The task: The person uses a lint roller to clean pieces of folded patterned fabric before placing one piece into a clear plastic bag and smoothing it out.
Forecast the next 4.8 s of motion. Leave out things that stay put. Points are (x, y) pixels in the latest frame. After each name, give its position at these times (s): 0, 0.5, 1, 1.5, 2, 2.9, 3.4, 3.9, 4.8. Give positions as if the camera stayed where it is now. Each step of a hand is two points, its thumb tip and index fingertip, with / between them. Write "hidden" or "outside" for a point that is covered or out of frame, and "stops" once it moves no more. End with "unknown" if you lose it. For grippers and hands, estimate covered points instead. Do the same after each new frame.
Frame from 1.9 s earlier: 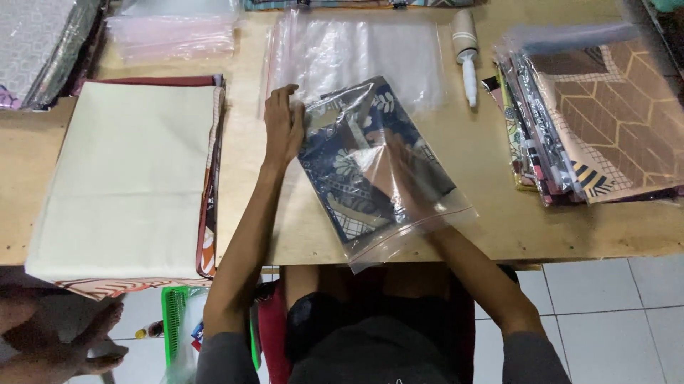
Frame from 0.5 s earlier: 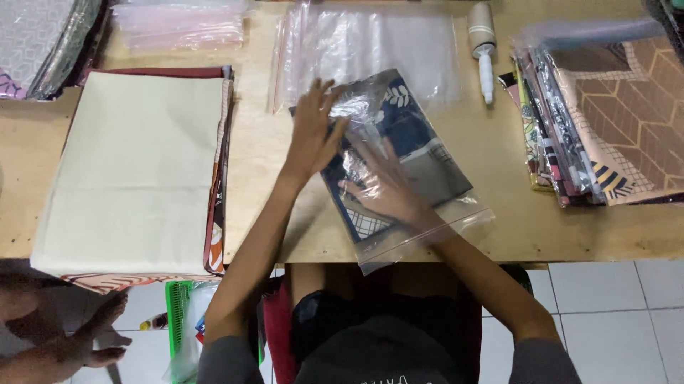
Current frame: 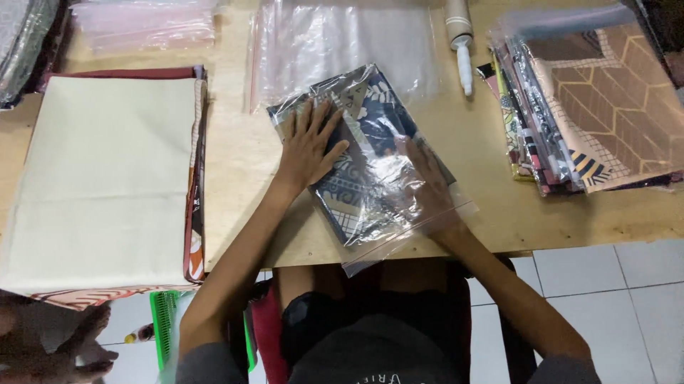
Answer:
left hand: (350, 140)/(343, 109) (354, 142)/(344, 108) (356, 146)/(344, 111) (355, 146)/(340, 108) (353, 125)/(339, 89) (368, 163)/(354, 122) (400, 234)/(403, 191) (404, 248)/(408, 210) (267, 181)/(268, 178)
right hand: (403, 189)/(404, 156) (370, 196)/(378, 151) (387, 178)/(394, 139) (390, 154)/(390, 133) (369, 159)/(354, 124) (355, 123)/(341, 97) (351, 142)/(338, 116) (343, 157)/(327, 125) (365, 260)/(344, 233)

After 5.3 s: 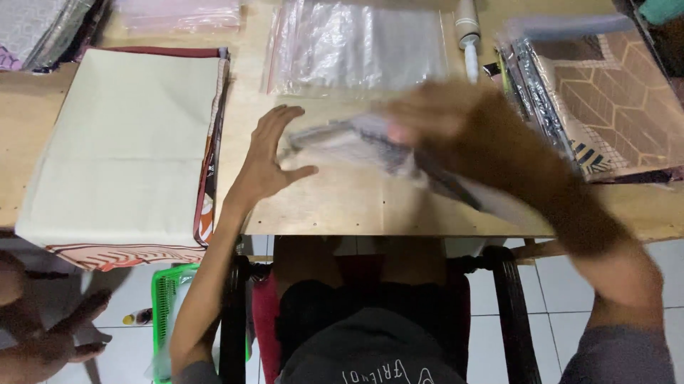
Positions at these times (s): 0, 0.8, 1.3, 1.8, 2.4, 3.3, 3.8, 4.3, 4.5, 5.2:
folded navy patterned fabric: (390, 155) (356, 192) (352, 184) (355, 188) (353, 181) (359, 169) stops
clear plastic zip bag: (404, 160) (369, 191) (365, 182) (367, 187) (365, 180) (370, 169) stops
left hand: (320, 172)/(307, 118) (302, 140)/(292, 97) (340, 184)/(323, 149) (342, 181)/(322, 149) (311, 128)/(300, 120) (438, 211)/(448, 180) (434, 226)/(442, 204) (443, 221)/(448, 196) (440, 225)/(447, 205) (401, 214)/(408, 189)
right hand: (396, 116)/(385, 117) (440, 101)/(435, 93) (338, 188)/(333, 154) (383, 161)/(383, 129) (353, 129)/(360, 120) (419, 139)/(407, 116) (335, 170)/(316, 141) (302, 149)/(282, 118) (298, 171)/(274, 140) (323, 146)/(310, 111)

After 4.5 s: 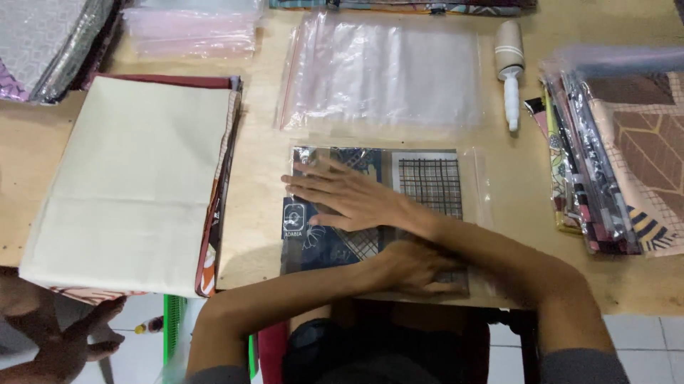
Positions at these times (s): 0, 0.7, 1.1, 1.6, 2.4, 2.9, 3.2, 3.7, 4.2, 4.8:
folded navy patterned fabric: (374, 221) (376, 224) (375, 211) (376, 210) (373, 213) (380, 219) (374, 214) (375, 206) (376, 207) (381, 208)
clear plastic zip bag: (387, 221) (389, 224) (388, 212) (388, 211) (386, 213) (393, 219) (387, 215) (388, 206) stops
left hand: (465, 291)/(474, 263) (421, 279)/(430, 247) (372, 271)/(383, 228) (366, 182)/(352, 144) (394, 243)/(380, 191) (381, 228)/(364, 176) (366, 165)/(357, 122) (367, 164)/(353, 132) (363, 134)/(340, 138) (363, 137)/(342, 144)
right hand: (308, 214)/(282, 180) (336, 195)/(323, 154) (376, 185)/(365, 157) (387, 193)/(390, 156) (406, 252)/(406, 208) (488, 236)/(499, 196) (363, 202)/(362, 162) (418, 170)/(421, 137) (424, 140)/(437, 153) (431, 139)/(443, 157)

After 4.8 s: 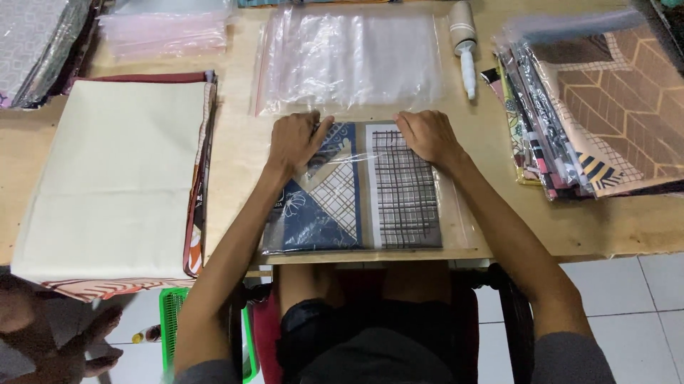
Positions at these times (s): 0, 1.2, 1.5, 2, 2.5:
folded navy patterned fabric: (356, 187) (350, 192) (348, 190) (354, 189) (343, 157)
clear plastic zip bag: (367, 187) (361, 192) (360, 190) (365, 189) (354, 169)
left hand: (332, 121)/(315, 132) (347, 219)/(339, 178) (348, 241)/(341, 198) (301, 223)/(260, 206) (264, 109)/(244, 82)
right hand: (394, 118)/(408, 134) (331, 175)/(311, 148) (290, 176)/(270, 162) (363, 140)/(375, 127) (404, 143)/(402, 153)

